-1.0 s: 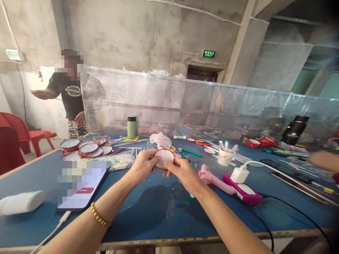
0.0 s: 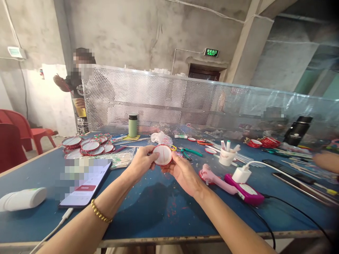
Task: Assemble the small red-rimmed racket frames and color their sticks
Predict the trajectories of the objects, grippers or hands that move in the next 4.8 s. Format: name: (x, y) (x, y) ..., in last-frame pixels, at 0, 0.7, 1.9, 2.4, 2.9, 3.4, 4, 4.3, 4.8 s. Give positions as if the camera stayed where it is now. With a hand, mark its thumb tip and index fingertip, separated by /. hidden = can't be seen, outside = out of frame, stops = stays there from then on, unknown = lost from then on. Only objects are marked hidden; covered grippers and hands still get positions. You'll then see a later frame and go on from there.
small red-rimmed white racket frame: (162, 155) (162, 156) (167, 161) (171, 164) (170, 166) stops
left hand: (162, 154)/(160, 158) (161, 155)/(160, 159) (165, 159)/(163, 164) (171, 162)/(167, 166) (166, 155)/(167, 154) (165, 159)/(168, 158) stops
right hand: (173, 151)/(162, 154) (172, 153)/(161, 158) (177, 150)/(170, 154) (176, 153)/(172, 157) (176, 155)/(171, 158) (175, 156)/(170, 159) stops

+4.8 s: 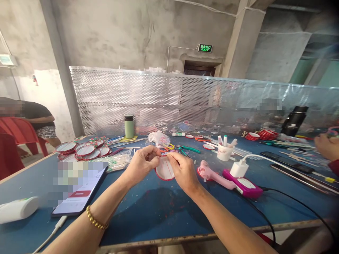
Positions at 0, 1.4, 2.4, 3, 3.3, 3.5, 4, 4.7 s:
small red-rimmed white racket frame: (165, 168) (163, 170) (153, 151) (155, 151) (156, 152) (156, 152) (156, 152) (160, 153)
left hand: (159, 160)/(160, 158) (156, 158)/(161, 157) (152, 154)/(152, 157) (153, 155)/(154, 157) (152, 156)/(154, 159) (153, 156)/(153, 159) (155, 156)/(155, 158) (159, 155)/(159, 160)
right hand: (169, 155)/(164, 159) (168, 156)/(165, 163) (197, 156)/(195, 159) (196, 159)/(194, 159) (186, 154)/(185, 156) (184, 156)/(182, 159) (181, 147)/(181, 150) (161, 162)/(162, 162)

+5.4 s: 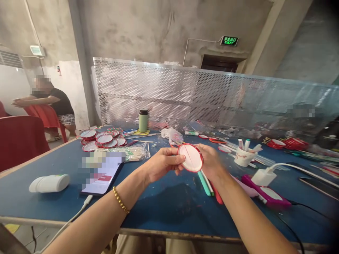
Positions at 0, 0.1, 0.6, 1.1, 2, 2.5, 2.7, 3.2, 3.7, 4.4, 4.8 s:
small red-rimmed white racket frame: (190, 158) (186, 153) (180, 146) (186, 154) (181, 155) (182, 158) (182, 156) (180, 153) (179, 152) (179, 151) (177, 149)
left hand: (188, 158)/(187, 162) (186, 154)/(185, 158) (181, 149)/(180, 152) (184, 156)/(182, 161) (175, 154)/(175, 159) (179, 156)/(178, 161) (176, 156)/(177, 160) (174, 152)/(175, 156) (174, 151)/(174, 156) (175, 149)/(173, 156) (171, 148)/(171, 154)
right hand: (190, 147)/(191, 152) (192, 147)/(192, 151) (193, 148)/(196, 152) (186, 173)/(183, 172) (183, 158)/(183, 143) (181, 160)/(179, 146) (180, 159)/(177, 147) (180, 155)/(177, 148) (179, 156)/(176, 149) (181, 153)/(178, 151) (181, 150)/(178, 147)

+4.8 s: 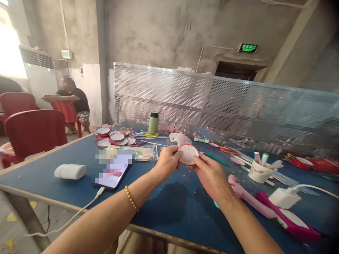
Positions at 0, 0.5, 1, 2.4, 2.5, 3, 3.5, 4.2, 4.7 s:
left hand: (182, 153)/(181, 159) (180, 151)/(180, 157) (180, 151)/(179, 157) (178, 151)/(179, 156) (178, 151)/(178, 156) (179, 151)/(179, 157) (180, 153)/(180, 157) (182, 154)/(181, 159) (185, 153)/(186, 154)
right hand: (192, 156)/(188, 152) (194, 155)/(190, 150) (194, 157)/(190, 152) (193, 157)/(188, 151) (193, 157)/(188, 151) (192, 158)/(187, 151) (196, 164)/(195, 155) (190, 158)/(190, 163) (190, 160)/(192, 166)

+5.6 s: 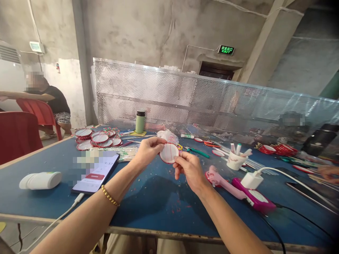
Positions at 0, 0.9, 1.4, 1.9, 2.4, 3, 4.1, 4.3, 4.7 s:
small red-rimmed white racket frame: (169, 153) (170, 153) (170, 153) (171, 152) (176, 149) stops
left hand: (165, 146)/(168, 144) (165, 146)/(166, 145) (164, 147)/(165, 145) (166, 144)/(164, 144) (173, 159)/(175, 145) (173, 160)/(176, 144) (176, 153)/(176, 157) (176, 153)/(175, 160) (175, 155)/(172, 163)
right hand: (173, 156)/(175, 162) (175, 156)/(177, 162) (175, 156)/(177, 162) (175, 156)/(177, 162) (180, 155)/(182, 160) (181, 155)/(182, 160) (181, 153)/(183, 159) (181, 153)/(182, 160) (179, 154)/(180, 159)

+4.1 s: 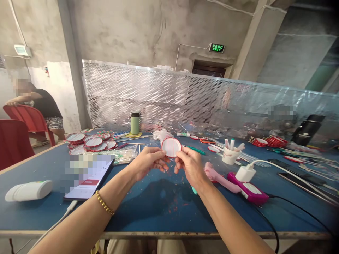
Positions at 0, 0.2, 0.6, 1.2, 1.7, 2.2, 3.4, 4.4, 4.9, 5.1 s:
small red-rimmed white racket frame: (172, 147) (171, 148) (169, 148) (170, 148) (170, 148) (170, 149) (166, 152) (163, 155) stops
left hand: (170, 152)/(170, 156) (170, 152)/(170, 159) (170, 154)/(167, 163) (169, 153)/(166, 161) (169, 153)/(168, 159) (172, 161)/(168, 161) (162, 147)/(164, 147) (159, 148)/(161, 146) stops
right hand: (176, 152)/(178, 157) (175, 152)/(177, 158) (174, 153)/(175, 158) (174, 153)/(175, 158) (174, 153)/(175, 158) (174, 153)/(175, 158) (170, 156)/(172, 161) (168, 157)/(170, 163) stops

